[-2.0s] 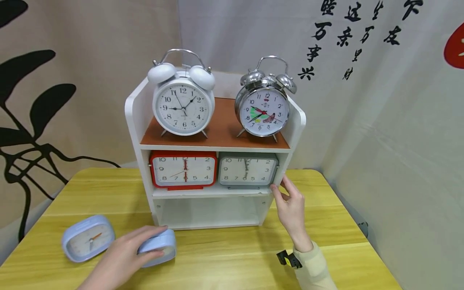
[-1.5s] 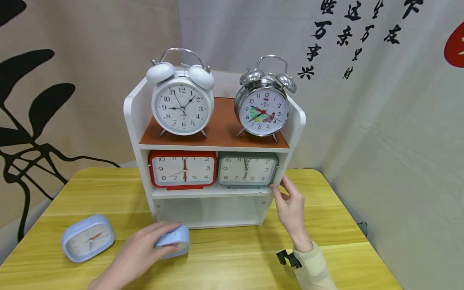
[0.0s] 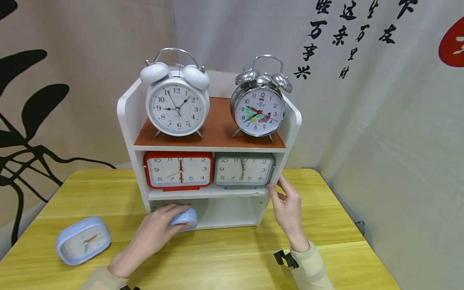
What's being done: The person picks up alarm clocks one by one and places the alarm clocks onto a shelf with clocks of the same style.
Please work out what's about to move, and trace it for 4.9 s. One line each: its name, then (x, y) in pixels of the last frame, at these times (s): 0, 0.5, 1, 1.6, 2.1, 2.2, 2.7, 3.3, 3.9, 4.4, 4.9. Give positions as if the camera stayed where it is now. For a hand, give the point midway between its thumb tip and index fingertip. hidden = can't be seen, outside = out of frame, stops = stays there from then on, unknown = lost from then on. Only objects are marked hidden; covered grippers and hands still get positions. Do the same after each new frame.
left hand: (185, 215) (186, 213) (188, 211) (188, 210) (187, 207) (187, 207) (188, 207) (188, 207) (189, 206) (194, 214) (194, 229)

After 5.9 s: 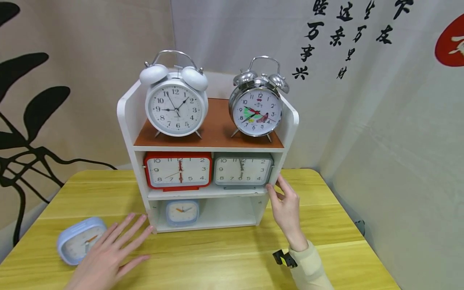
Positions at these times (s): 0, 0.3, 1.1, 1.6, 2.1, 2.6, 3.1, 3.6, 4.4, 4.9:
small light blue alarm clock: (84, 241) (84, 241) (84, 241) (84, 241) (84, 241) (84, 241) (85, 241) (90, 244) (114, 247) (128, 249)
left hand: (147, 242) (126, 238) (93, 226) (87, 227) (87, 227) (86, 228) (87, 229) (93, 234) (118, 243) (133, 244)

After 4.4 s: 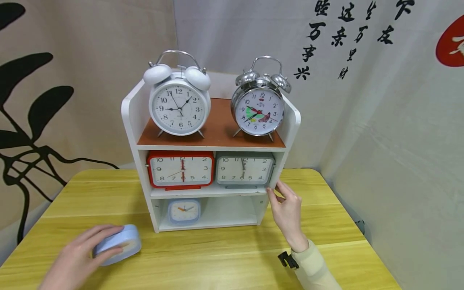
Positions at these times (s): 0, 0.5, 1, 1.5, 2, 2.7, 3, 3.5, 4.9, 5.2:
small light blue alarm clock: (117, 245) (132, 247) (147, 249) (164, 247) (181, 246) (200, 242) (207, 240) (217, 236) (235, 213) (235, 212)
left hand: (121, 241) (135, 243) (150, 245) (167, 244) (185, 244) (204, 239) (210, 237) (220, 232) (238, 209) (238, 207)

